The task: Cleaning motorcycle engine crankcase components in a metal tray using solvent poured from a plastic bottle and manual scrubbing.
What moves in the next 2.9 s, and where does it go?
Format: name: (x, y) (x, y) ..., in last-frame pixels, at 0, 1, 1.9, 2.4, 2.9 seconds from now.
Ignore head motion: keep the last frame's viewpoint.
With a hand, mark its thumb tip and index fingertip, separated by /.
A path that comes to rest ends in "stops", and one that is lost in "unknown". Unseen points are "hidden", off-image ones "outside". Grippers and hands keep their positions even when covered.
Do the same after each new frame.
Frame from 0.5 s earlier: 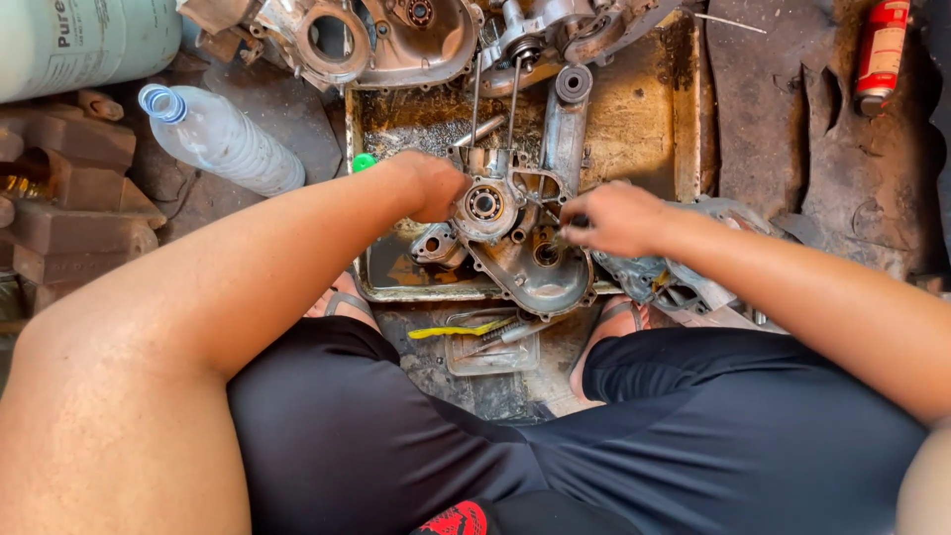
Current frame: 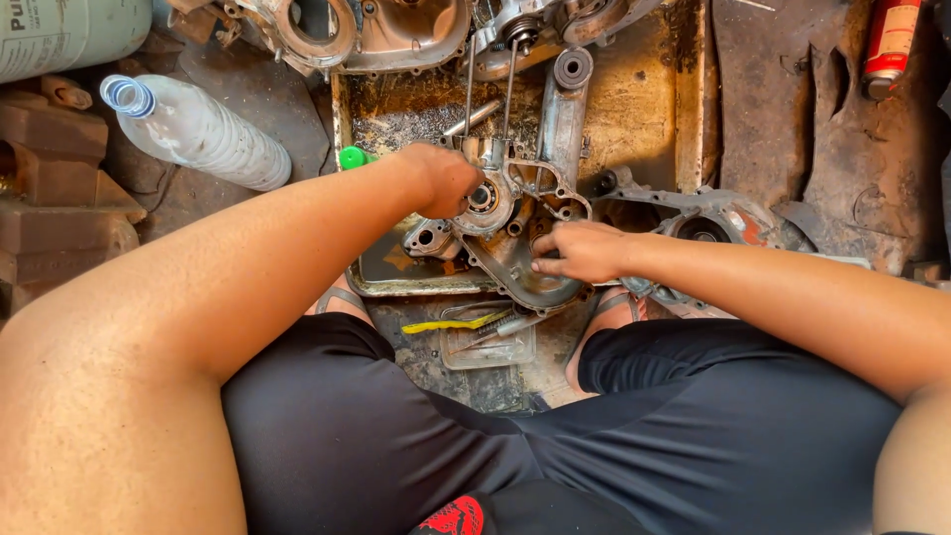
small dark metal shaft: (564, 229) (534, 244) (562, 189) (558, 202) (546, 212)
right hand: (533, 266)/(540, 267) (533, 260)/(550, 249) (544, 195)/(556, 197) (548, 213)/(569, 205) (542, 222)/(561, 217)

